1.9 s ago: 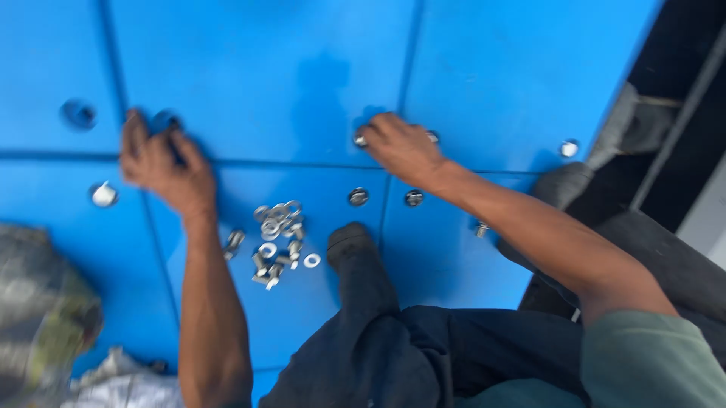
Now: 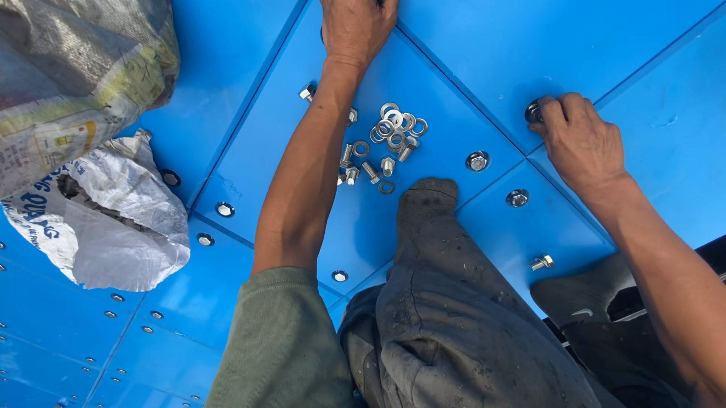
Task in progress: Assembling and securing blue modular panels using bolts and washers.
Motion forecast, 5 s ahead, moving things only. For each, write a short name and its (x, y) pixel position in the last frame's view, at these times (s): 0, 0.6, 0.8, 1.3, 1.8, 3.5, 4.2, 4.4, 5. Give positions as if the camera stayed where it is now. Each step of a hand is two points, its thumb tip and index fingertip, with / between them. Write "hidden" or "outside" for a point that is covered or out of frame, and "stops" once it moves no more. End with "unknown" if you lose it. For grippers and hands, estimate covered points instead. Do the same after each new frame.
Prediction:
silver hex bolt: (408, 147) (408, 147) (408, 147) (408, 147) (408, 147) (408, 147) (451, 151) (450, 146) (419, 142)
left hand: outside/(377, 6) (378, 2)/(376, 15) outside/(357, 13) (327, 134)/(325, 121) (374, 141)/(367, 115) (348, 137)/(337, 112) (394, 134)/(396, 113) (392, 133)/(390, 121) (397, 153)/(398, 144)
right hand: (533, 124)/(547, 111) (529, 114)/(563, 119) (540, 119)/(562, 106) (526, 121)/(556, 116) (527, 118)/(556, 121) unknown

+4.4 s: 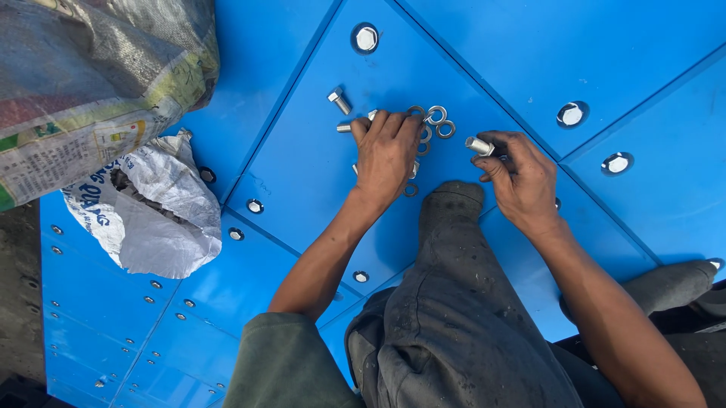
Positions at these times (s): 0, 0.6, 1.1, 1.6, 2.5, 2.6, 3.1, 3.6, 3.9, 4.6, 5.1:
silver hex bolt: (480, 146) (448, 141) (452, 105) outside outside outside outside outside outside outside outside
silver washer: hidden (431, 134) (460, 106) outside outside outside hidden hidden hidden hidden hidden
left hand: (421, 132)/(418, 120) (424, 152)/(426, 143) (431, 133)/(436, 104) outside outside outside outside outside outside outside/(356, 11) outside/(361, 13)
right hand: (475, 158)/(481, 138) (447, 156)/(457, 136) (462, 108)/(463, 88) outside outside outside outside outside outside outside outside

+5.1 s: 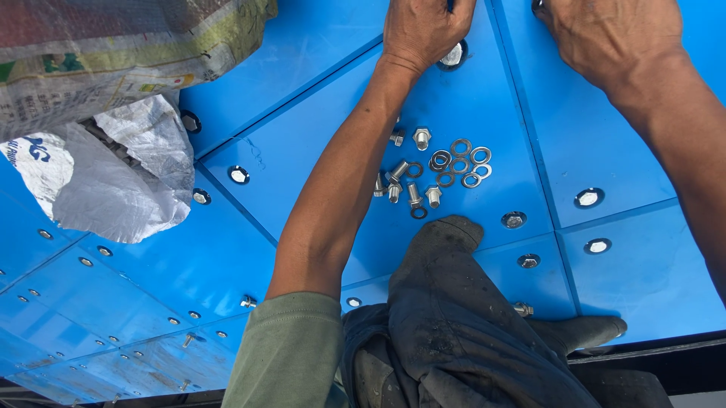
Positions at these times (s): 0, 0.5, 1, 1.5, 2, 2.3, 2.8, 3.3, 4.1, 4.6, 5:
silver hex bolt: (422, 138) (426, 143) (608, 202) (525, 207) (547, 218) (588, 222) (666, 210) outside outside outside outside
silver washer: hidden hidden hidden hidden (555, 211) (588, 219) (676, 217) outside outside hidden hidden
left hand: outside/(455, 17) outside/(454, 19) (450, 165)/(475, 150) (460, 163)/(466, 139) (553, 219)/(553, 198) (583, 231)/(588, 206) (683, 224)/(669, 180) outside outside outside outside
right hand: (552, 4)/(569, 0) (435, 158)/(436, 133) (608, 212)/(618, 209) (536, 223)/(541, 200) (564, 238)/(575, 219) (604, 239)/(621, 224) (666, 227)/(694, 207) outside outside outside outside

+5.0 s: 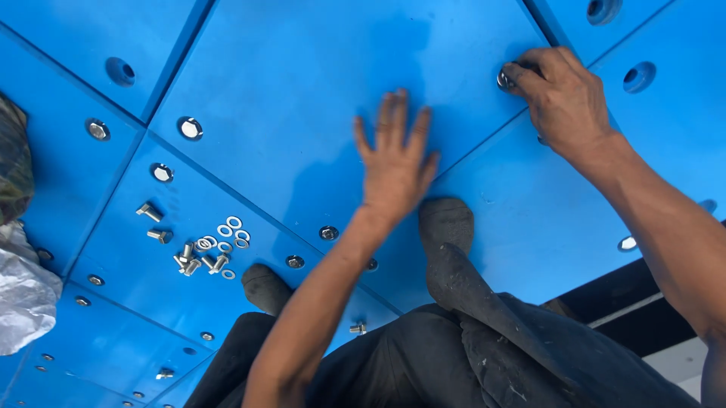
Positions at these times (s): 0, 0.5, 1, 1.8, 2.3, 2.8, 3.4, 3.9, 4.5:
silver hex bolt: (506, 78) (507, 76) (516, 65) (530, 59) (537, 56) (542, 62) (496, 86) stops
silver hex bolt: (150, 211) (150, 211) (150, 211) (150, 211) (150, 211) (146, 215) (326, 199) (390, 176) (388, 163)
silver washer: hidden hidden hidden hidden hidden hidden hidden (357, 178) (366, 164)
left hand: (430, 153)/(419, 104) (491, 143)/(482, 94) (467, 158)/(465, 111) (216, 235)/(204, 230) (228, 233)/(213, 225) (156, 219)/(117, 214) (319, 201)/(309, 190) (344, 178)/(354, 164) (357, 174)/(359, 160)
right hand: (514, 83)/(511, 70) (511, 84)/(515, 74) (510, 79)/(542, 75) unknown

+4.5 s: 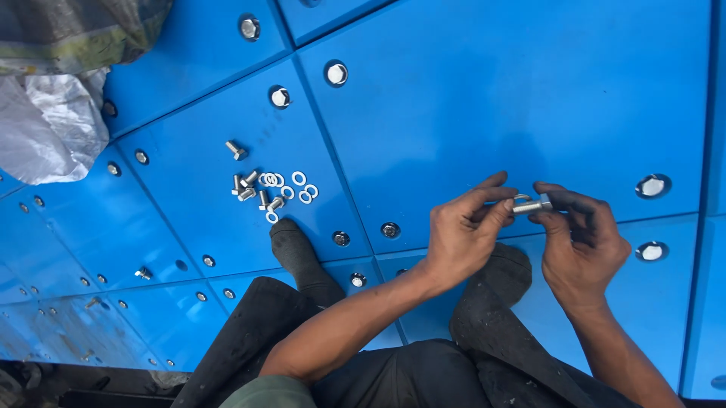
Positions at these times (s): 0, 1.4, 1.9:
silver hex bolt: (531, 205) outside outside
left hand: (507, 202)/(511, 190) (394, 124)/(376, 94) (386, 129)/(369, 100)
right hand: (536, 207)/(549, 195) outside outside

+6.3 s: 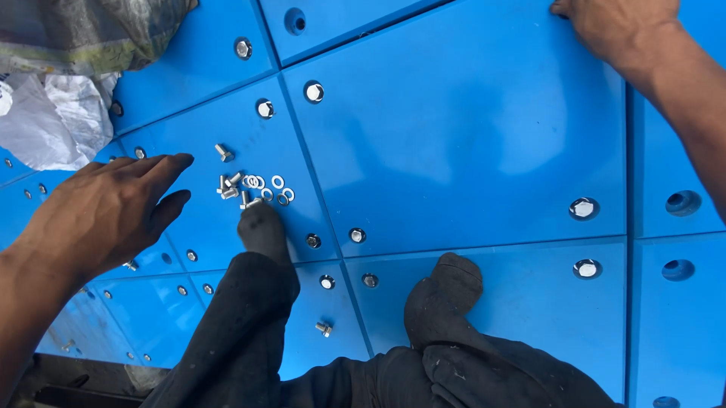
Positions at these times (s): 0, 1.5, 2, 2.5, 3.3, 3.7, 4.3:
blue plastic panel: (335, 20) (335, 20) (335, 20) (335, 20) outside outside outside
left hand: (182, 202)/(180, 161) outside (353, 36)/(359, 29) outside (307, 49)/(299, 26) (307, 58)/(298, 40) (305, 55)/(298, 40)

